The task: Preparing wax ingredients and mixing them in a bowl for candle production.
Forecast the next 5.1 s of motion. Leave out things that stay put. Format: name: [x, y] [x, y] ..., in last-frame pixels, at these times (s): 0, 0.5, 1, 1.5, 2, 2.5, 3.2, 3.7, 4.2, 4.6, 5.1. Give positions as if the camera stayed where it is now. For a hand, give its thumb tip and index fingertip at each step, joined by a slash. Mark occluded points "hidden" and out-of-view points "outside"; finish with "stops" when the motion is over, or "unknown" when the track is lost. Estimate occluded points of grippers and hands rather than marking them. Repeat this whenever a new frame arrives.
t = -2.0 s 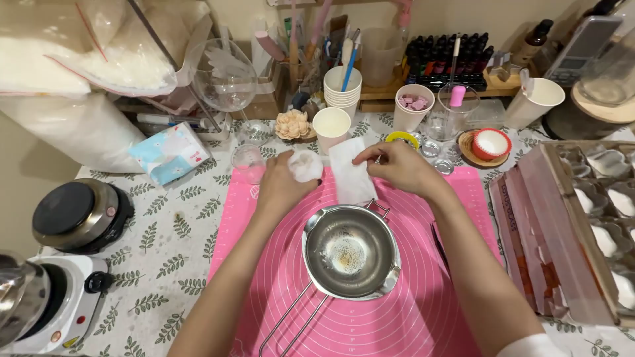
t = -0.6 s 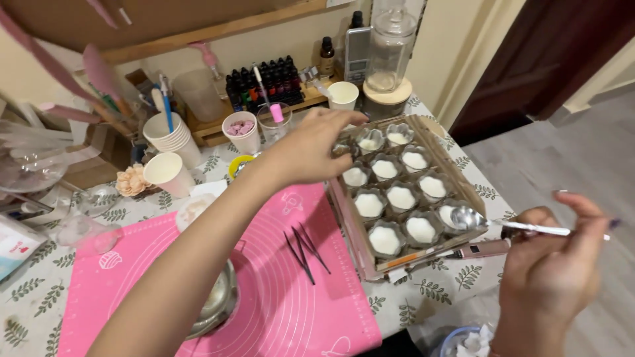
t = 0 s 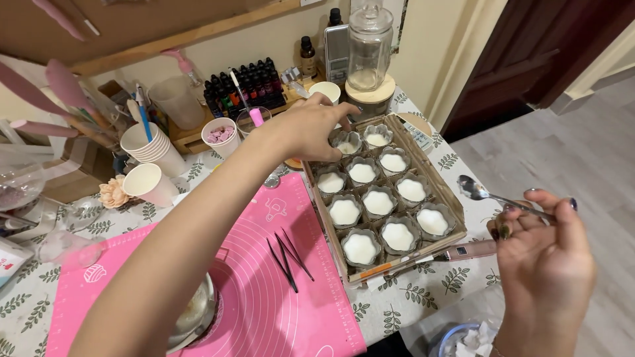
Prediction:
small flower-shaped glass cup with wax: [346, 144] [351, 146] [320, 115] [155, 277] outside [138, 348] [142, 341] [145, 339] [157, 334] [169, 327] [169, 326]
long metal spoon: [506, 200] [506, 204] [499, 208] [362, 281] [181, 326] [184, 312] [192, 303] [185, 329] [179, 308] outside outside
left hand: [336, 156]/[357, 111] [339, 158]/[353, 113] [300, 134]/[305, 84] [74, 284]/[145, 248] outside/[97, 337] outside/[112, 338] [133, 350]/[123, 321] outside/[100, 329] [140, 349]/[105, 334] [145, 348]/[102, 339] [148, 349]/[107, 338]
right hand: [570, 206]/[536, 208] [566, 215]/[539, 214] [547, 214]/[525, 218] [411, 250]/[386, 273] [212, 299]/[196, 314] [213, 288]/[194, 304] [219, 284]/[203, 293] [189, 341]/[183, 327] [204, 294]/[191, 288] outside outside/[151, 356]

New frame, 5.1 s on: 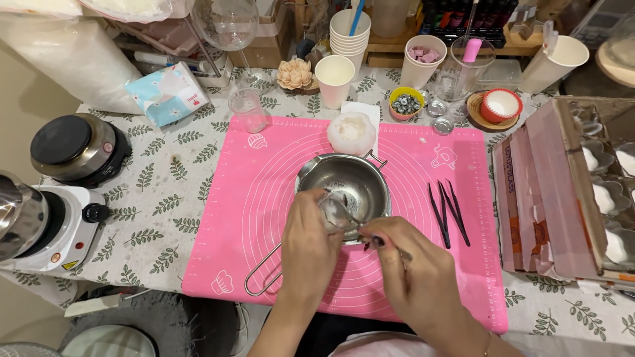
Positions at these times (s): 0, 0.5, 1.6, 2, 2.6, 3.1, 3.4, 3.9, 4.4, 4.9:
small flower-shaped glass cup with wax: [333, 210] [329, 207] [315, 200] [319, 201] [330, 197] [332, 192] [331, 191] [314, 173] [306, 184] [317, 195]
long metal spoon: [363, 229] [360, 235] [347, 223] [355, 208] [350, 196] hidden hidden hidden [344, 186] [343, 192]
left hand: [341, 221]/[322, 194] [348, 212]/[321, 190] [341, 210]/[324, 179] [335, 208]/[320, 176] [330, 209]/[340, 174] [318, 198]/[345, 162] [324, 203]/[345, 166] [306, 191]/[323, 157] [310, 195]/[308, 160] [313, 212]/[316, 170]
right hand: [383, 240]/[370, 231] [373, 254]/[368, 241] [356, 264]/[349, 238] [383, 231]/[371, 195] [401, 215]/[363, 190] [377, 192]/[348, 175] [378, 195]/[350, 174] [381, 203]/[367, 186] [404, 217]/[375, 181] [385, 225]/[360, 190]

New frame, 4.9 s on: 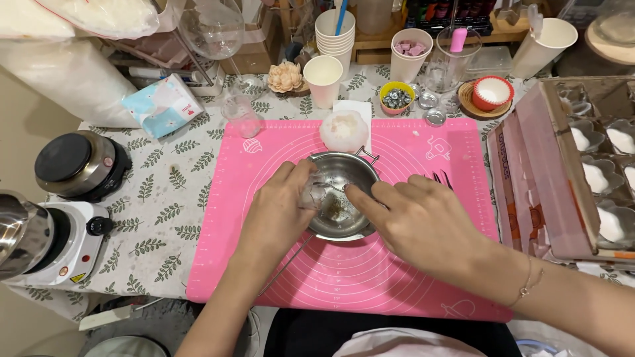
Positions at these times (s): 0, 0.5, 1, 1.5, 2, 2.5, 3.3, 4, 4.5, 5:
long metal spoon: [337, 189] [341, 192] [340, 185] [345, 194] [336, 196] [339, 187] [341, 184] [340, 185] [344, 186] [365, 181]
left hand: [312, 212]/[311, 171] [318, 207]/[316, 173] [316, 208]/[314, 169] [321, 204]/[316, 169] [321, 204]/[317, 167] [318, 203]/[316, 165] [319, 203]/[312, 166] [322, 216]/[315, 175] [328, 216]/[324, 178] [319, 215]/[311, 178]
right hand: [382, 219]/[354, 187] [371, 210]/[355, 188] [379, 216]/[355, 184] [373, 205]/[350, 190] [372, 230]/[349, 196] [377, 214]/[354, 187] [375, 207]/[356, 185] [383, 212]/[357, 187] [388, 213]/[359, 187] [394, 204]/[374, 183]

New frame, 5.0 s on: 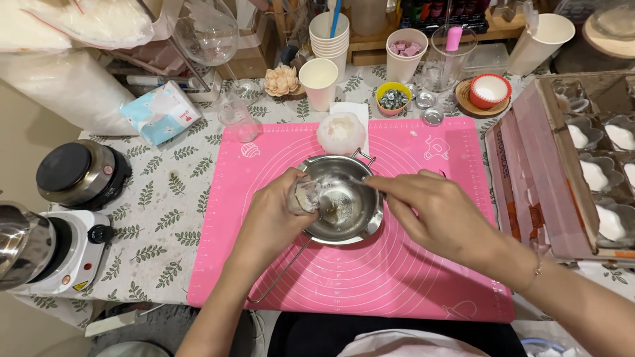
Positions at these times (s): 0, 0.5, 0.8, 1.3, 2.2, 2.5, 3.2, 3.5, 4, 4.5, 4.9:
small flower-shaped glass cup with wax: [304, 196] [313, 199] [311, 200] [313, 197] [313, 199] [320, 199] [311, 200] [313, 194] [315, 187] [316, 188] [317, 196]
long metal spoon: [359, 181] [372, 189] [370, 195] [369, 198] [363, 203] [340, 203] [341, 191] [331, 196] [325, 186] [324, 188] [328, 193]
left hand: [315, 217]/[306, 180] [322, 215]/[316, 180] [319, 217]/[313, 183] [314, 212]/[313, 178] [329, 215]/[316, 183] [334, 212]/[322, 180] [326, 218]/[318, 184] [325, 206]/[315, 178] [326, 200]/[309, 170] [332, 204]/[313, 170] [332, 212]/[315, 179]
right hand: [389, 204]/[368, 183] [393, 195]/[370, 191] [390, 201]/[369, 197] [392, 206]/[369, 199] [393, 219]/[379, 201] [367, 237]/[354, 208] [365, 197]/[346, 190] [363, 227]/[347, 199] [360, 198]/[354, 184] [351, 190]/[342, 180] [342, 187]/[345, 185]

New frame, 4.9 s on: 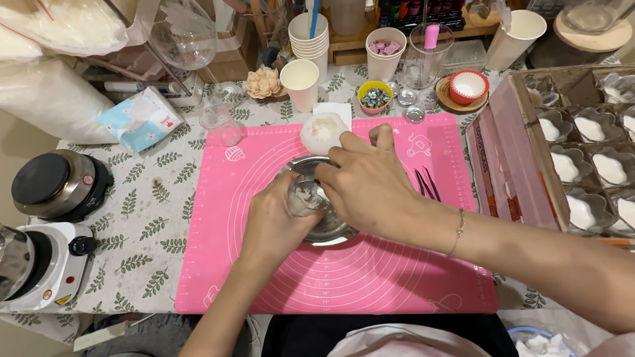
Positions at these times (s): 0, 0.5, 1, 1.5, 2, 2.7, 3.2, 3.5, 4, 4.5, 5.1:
small flower-shaped glass cup with wax: [305, 196] [297, 194] [298, 194] [290, 180] [291, 188] [295, 192] [298, 185] [296, 181] [296, 197] [287, 189] [294, 182]
long metal spoon: [315, 192] [312, 182] [311, 182] [308, 178] [308, 183] [318, 184] [317, 182] [313, 183] [319, 189] [311, 183] [313, 181]
left hand: [320, 211]/[302, 179] [309, 216]/[305, 185] [309, 214]/[310, 185] [312, 187]/[296, 165] [309, 201]/[299, 176] [305, 217]/[311, 191] [318, 205]/[309, 180] [317, 190]/[299, 168] [314, 212]/[310, 187] [310, 205]/[303, 179] [302, 188]/[287, 165]
right hand: [328, 186]/[331, 183] [323, 183]/[320, 179] [323, 188]/[318, 184] [346, 215]/[327, 178] [343, 204]/[331, 191] [338, 191]/[328, 189] [344, 203]/[340, 189] [339, 223]/[335, 195] [339, 190]/[332, 189] [350, 206]/[335, 195] [349, 218]/[339, 187]

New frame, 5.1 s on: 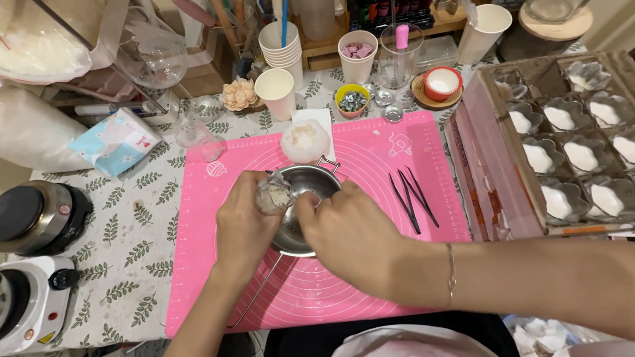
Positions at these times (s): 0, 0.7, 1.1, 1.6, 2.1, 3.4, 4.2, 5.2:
small flower-shaped glass cup with wax: [274, 194] [278, 207] [286, 199] [264, 195] [275, 208] [271, 196] [265, 192] [261, 192]
long metal spoon: [291, 193] [301, 199] [308, 194] [319, 194] [292, 205] [292, 205] [281, 205] [282, 205]
left hand: [283, 200]/[265, 178] [298, 218]/[283, 187] [278, 210]/[278, 179] [283, 210]/[267, 177] [294, 214]/[277, 184] [288, 212]/[269, 176] [276, 208]/[256, 170] [271, 209]/[246, 172]
right hand: [331, 228]/[318, 197] [320, 200]/[307, 201] [323, 198]/[320, 194] [363, 213]/[348, 197] [329, 229]/[315, 204] [298, 216]/[292, 227] [289, 213]/[277, 225] [291, 210]/[285, 225]

